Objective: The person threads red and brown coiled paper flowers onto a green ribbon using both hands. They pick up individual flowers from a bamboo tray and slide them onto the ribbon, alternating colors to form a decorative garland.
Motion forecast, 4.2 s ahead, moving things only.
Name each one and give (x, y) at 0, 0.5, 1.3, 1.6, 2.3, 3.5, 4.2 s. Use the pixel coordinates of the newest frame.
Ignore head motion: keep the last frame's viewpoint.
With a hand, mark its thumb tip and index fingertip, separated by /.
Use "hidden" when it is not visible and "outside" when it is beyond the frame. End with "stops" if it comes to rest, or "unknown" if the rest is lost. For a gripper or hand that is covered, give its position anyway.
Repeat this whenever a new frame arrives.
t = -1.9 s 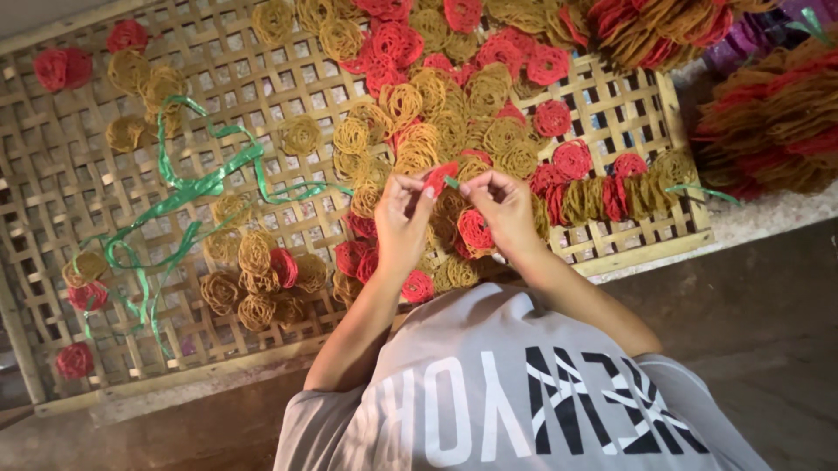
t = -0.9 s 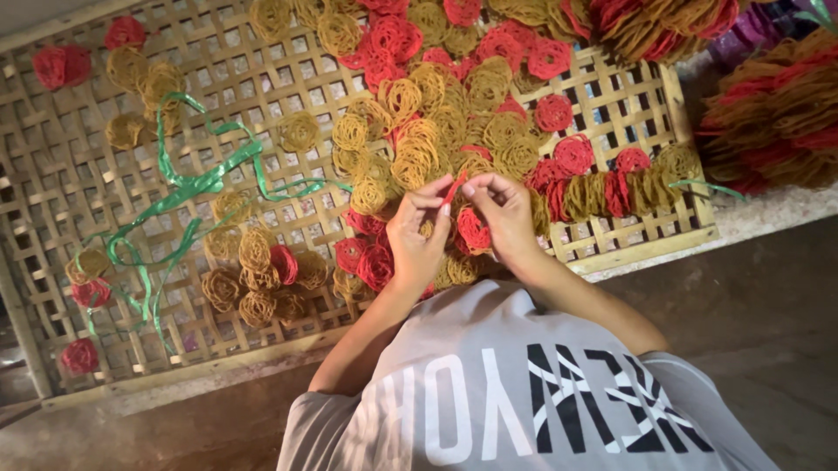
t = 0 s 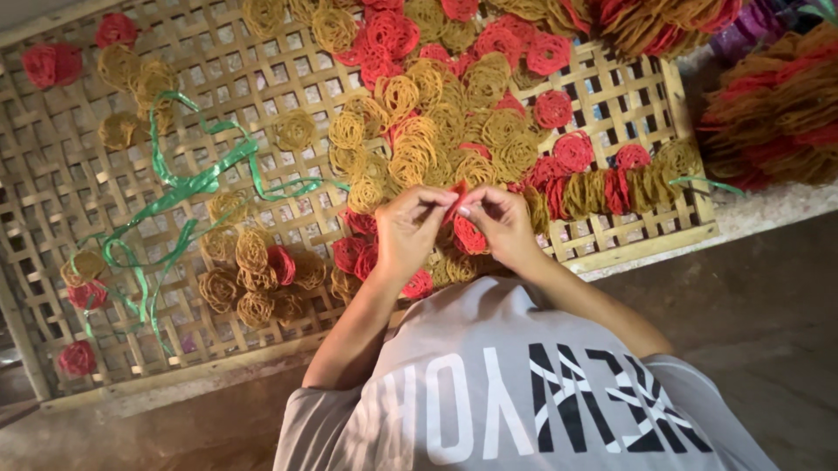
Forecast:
red coiled flower: (456, 199) (471, 243) hidden hidden hidden hidden hidden
red coiled flower: hidden hidden (451, 119) (461, 163) (448, 214) (451, 219) (454, 230)
left hand: (445, 203)/(449, 198) (472, 196)/(481, 181) (437, 126)/(429, 114) (441, 181)/(436, 169) (441, 210)/(447, 203) (439, 213)/(446, 208) (441, 232)/(446, 229)
right hand: (463, 206)/(461, 207) (472, 230)/(461, 227) (470, 179)/(469, 179) (458, 182)/(458, 183) (450, 214)/(458, 217) (456, 220)/(461, 222) (459, 227)/(468, 227)

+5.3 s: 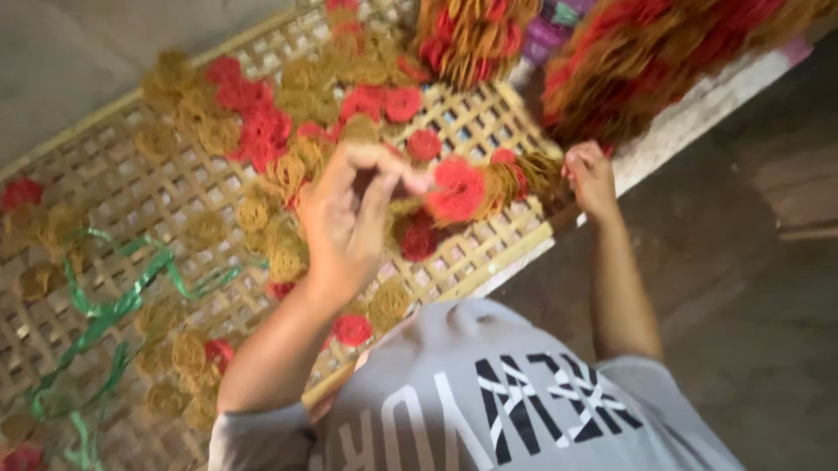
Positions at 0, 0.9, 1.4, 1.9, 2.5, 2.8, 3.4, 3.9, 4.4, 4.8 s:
green ribbon garland of red and brown flowers: (504, 183) (486, 194) (487, 200) (492, 204) (502, 204) (495, 203) stops
red coiled flower: (454, 190) (427, 259) hidden hidden hidden hidden hidden hidden hidden hidden
brown coiled flower: hidden hidden hidden (393, 223) (403, 227) (396, 230) (425, 258) hidden hidden hidden
left hand: (390, 176)/(398, 177) (356, 279)/(360, 275) (379, 286)/(380, 288) (394, 237)/(378, 210) (397, 250)/(399, 236) (391, 256)/(389, 240) (392, 268)/(393, 260) (400, 237)/(385, 209) (381, 237)/(380, 219) (388, 246)/(385, 228)
right hand: (573, 156)/(570, 170) (562, 150)/(572, 138) (390, 287)/(389, 285) (415, 260)/(416, 259) (414, 251)/(419, 244) (407, 258)/(410, 252) (445, 267)/(429, 256) (439, 244)/(435, 246) (412, 245)/(414, 240) (407, 247)/(409, 242)

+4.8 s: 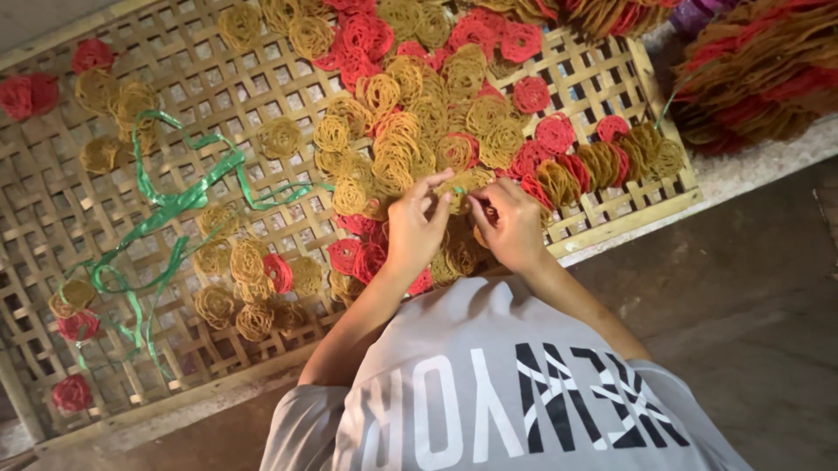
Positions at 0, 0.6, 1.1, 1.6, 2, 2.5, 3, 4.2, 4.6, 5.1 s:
brown coiled flower: (462, 187) (479, 219) hidden hidden hidden hidden hidden hidden hidden hidden
brown coiled flower: hidden (398, 122) (393, 127) (382, 175) (421, 185) (437, 186) (461, 202) hidden hidden hidden
brown coiled flower: hidden hidden hidden (395, 139) (395, 139) (395, 139) (395, 139) (432, 186) (443, 184) (461, 185)
left hand: (449, 195)/(450, 174) (460, 200)/(465, 189) (430, 183)/(420, 133) (376, 178)/(375, 163) (408, 186)/(406, 180) (426, 189)/(420, 182) (441, 205)/(450, 199) (411, 188)/(420, 178) (433, 202)/(445, 179) (447, 204)/(452, 169)
right hand: (471, 200)/(475, 196) (494, 213)/(489, 200) (505, 204)/(503, 206) (476, 205)/(477, 207) (457, 205)/(462, 204) (453, 208)/(460, 207) (466, 207)/(472, 186) (464, 205)/(468, 204) (462, 198)/(464, 203) (467, 195)/(467, 201)

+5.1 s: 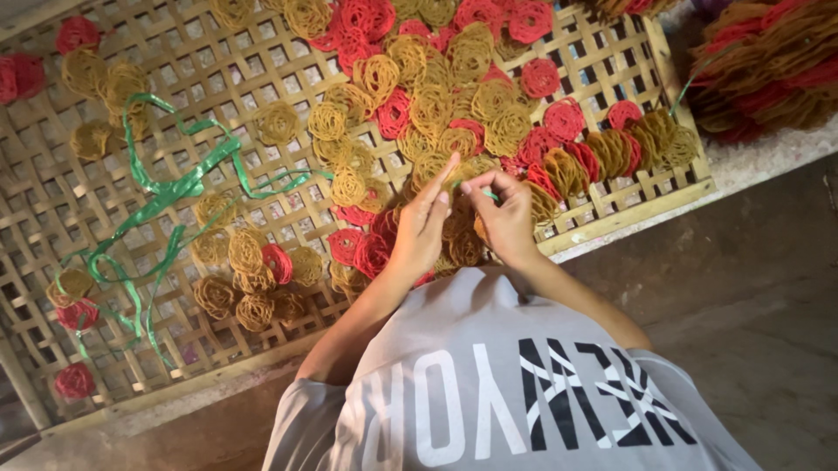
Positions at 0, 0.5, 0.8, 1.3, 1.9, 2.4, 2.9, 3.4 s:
brown coiled flower: (461, 175) (462, 184) (486, 222) hidden hidden hidden hidden hidden
left hand: (447, 194)/(451, 157) (443, 197)/(450, 182) (464, 211)/(475, 202) (435, 224)/(449, 192) (425, 203)/(440, 184) (433, 201)/(446, 186) (439, 203)/(449, 186) (441, 203)/(447, 191)
right hand: (467, 185)/(467, 190) (464, 196)/(474, 175) (506, 209)/(500, 199) (501, 204)/(498, 202) (467, 206)/(468, 203) (463, 210)/(463, 203) stops

